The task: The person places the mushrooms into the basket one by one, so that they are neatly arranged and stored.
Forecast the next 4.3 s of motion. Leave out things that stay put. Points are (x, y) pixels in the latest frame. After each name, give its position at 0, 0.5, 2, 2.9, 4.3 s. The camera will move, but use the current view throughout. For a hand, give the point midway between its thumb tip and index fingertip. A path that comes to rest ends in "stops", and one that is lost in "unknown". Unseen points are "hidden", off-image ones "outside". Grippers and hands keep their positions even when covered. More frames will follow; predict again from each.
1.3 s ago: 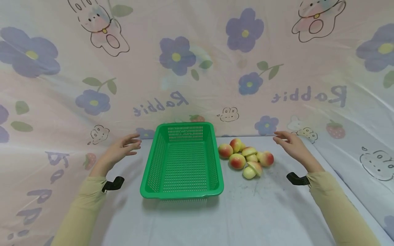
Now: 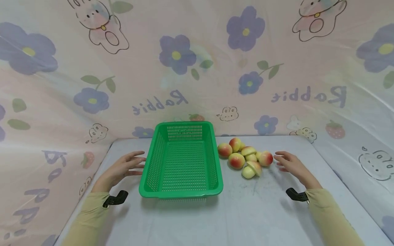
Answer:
red-capped toy mushroom: (264, 159) (264, 159) (265, 158) (266, 158) (271, 154)
right hand: (278, 155) (276, 155) (268, 155) (270, 156) (275, 153)

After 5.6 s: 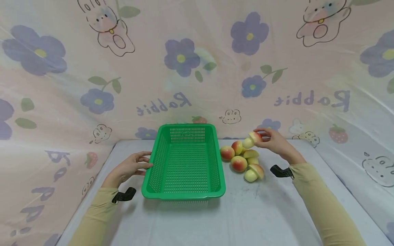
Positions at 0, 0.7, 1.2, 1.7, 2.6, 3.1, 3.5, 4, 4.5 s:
red-capped toy mushroom: (252, 140) (232, 136) (213, 136) (201, 138) (183, 143) (179, 145) (176, 150) (174, 155) (173, 154)
right hand: (257, 138) (234, 134) (216, 133) (203, 135) (184, 141) (180, 143) (177, 147) stops

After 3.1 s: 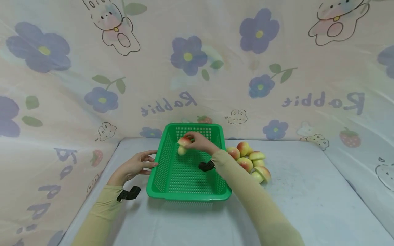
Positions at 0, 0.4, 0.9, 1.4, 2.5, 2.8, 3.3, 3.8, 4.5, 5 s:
red-capped toy mushroom: (183, 145) (181, 150) (178, 155) stops
right hand: (185, 143) (181, 147) (178, 151) (179, 149) (180, 148) (181, 146) (184, 138) (199, 129) (226, 126) (243, 126)

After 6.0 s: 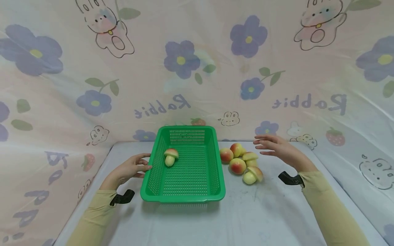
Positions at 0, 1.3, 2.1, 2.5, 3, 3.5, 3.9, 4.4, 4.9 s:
right hand: (260, 140) (267, 164) (260, 170) (258, 171) (258, 171) (257, 172) (258, 172) (262, 172) (263, 168)

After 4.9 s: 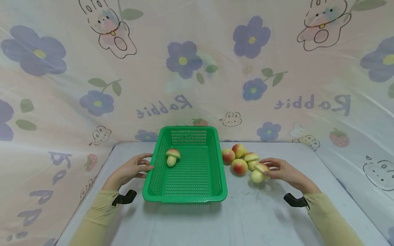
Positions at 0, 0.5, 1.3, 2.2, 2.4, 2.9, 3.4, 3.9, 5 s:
red-capped toy mushroom: (260, 173) (259, 168) (248, 162) (229, 155) (223, 154) (211, 157) (203, 154) (196, 153) (190, 158)
right hand: (265, 169) (263, 164) (252, 159) (232, 151) (225, 150) (212, 153) (204, 150) (197, 149) (190, 153)

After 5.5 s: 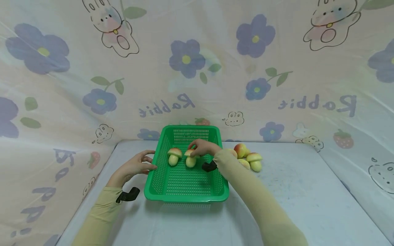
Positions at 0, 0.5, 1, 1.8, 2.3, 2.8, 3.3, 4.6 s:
right hand: (191, 153) (190, 154) (190, 153) (189, 153) (190, 153) (190, 153) (191, 149) (215, 133)

